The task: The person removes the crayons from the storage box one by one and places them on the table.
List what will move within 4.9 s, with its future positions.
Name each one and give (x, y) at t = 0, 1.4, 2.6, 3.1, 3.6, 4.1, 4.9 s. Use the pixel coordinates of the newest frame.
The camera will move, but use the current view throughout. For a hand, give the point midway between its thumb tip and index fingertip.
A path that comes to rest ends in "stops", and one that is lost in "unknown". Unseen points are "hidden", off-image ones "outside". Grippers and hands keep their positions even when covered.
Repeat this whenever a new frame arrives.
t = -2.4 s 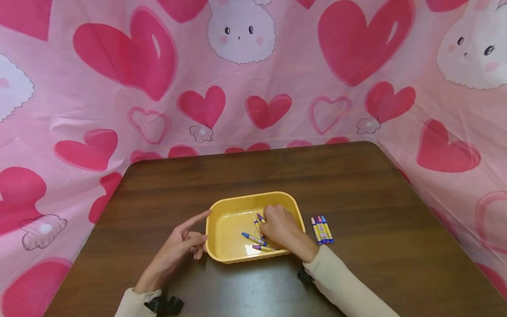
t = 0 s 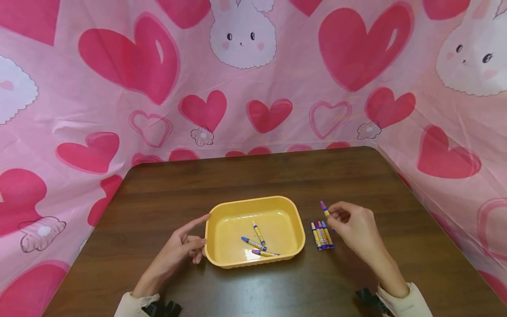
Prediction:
dark purple crayon: (328, 214) (331, 233) stops
right hand: (331, 218) (333, 234) (321, 218) (284, 216) (259, 217) (258, 232) (261, 235)

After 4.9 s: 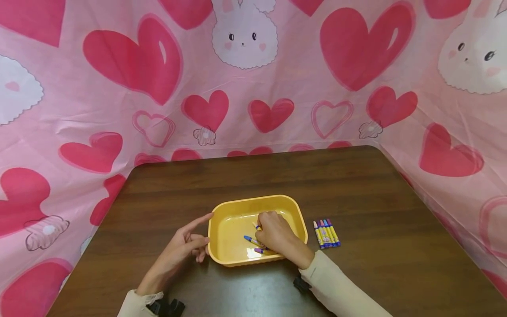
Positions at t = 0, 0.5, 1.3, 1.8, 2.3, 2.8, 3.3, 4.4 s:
peach crayon: (260, 229) (259, 228) (261, 216) (273, 218) (290, 217) (320, 213) (337, 219) (337, 230)
right hand: (264, 234) (263, 231) (260, 218) (272, 220) (292, 220) (321, 216) (339, 219) (340, 230)

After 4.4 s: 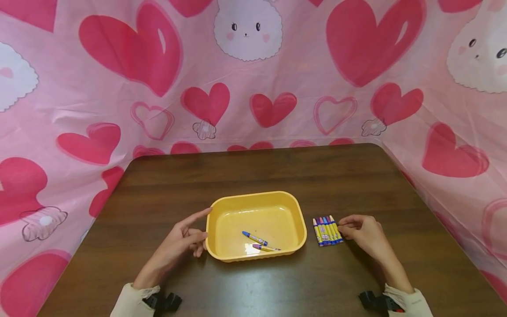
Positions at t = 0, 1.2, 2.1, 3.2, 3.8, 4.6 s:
blue crayon: (255, 238) (255, 238) (255, 238) (253, 240) (252, 241) (254, 227)
right hand: (340, 229) (342, 215) (277, 212) (254, 245) (254, 245) (255, 230)

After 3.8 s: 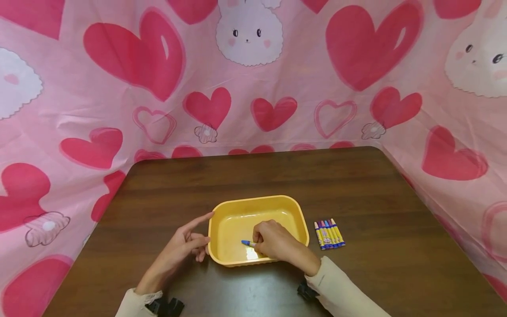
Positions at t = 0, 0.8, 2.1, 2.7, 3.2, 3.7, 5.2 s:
blue crayon: (254, 245) (257, 231) (302, 210) (327, 211) (339, 218) (342, 230) (343, 233)
right hand: (256, 249) (257, 233) (301, 212) (328, 212) (341, 219) (345, 232) (348, 226)

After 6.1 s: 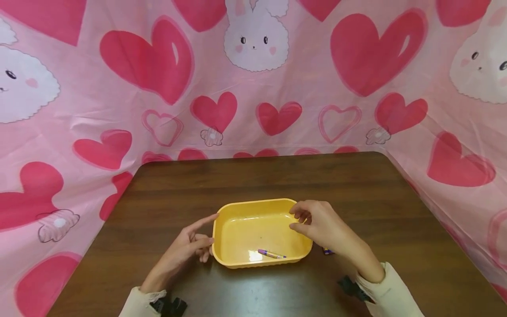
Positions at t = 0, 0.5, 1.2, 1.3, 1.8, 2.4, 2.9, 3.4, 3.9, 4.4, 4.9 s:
light purple crayon: (272, 254) (272, 254) (271, 251) (270, 250) (273, 240) (284, 221) (302, 216) (317, 219) (337, 219) (349, 221) (350, 233)
right hand: (291, 223) (271, 251) (274, 256) (274, 255) (276, 245) (286, 228) (303, 221) (318, 224) (340, 224) (351, 227) (352, 238)

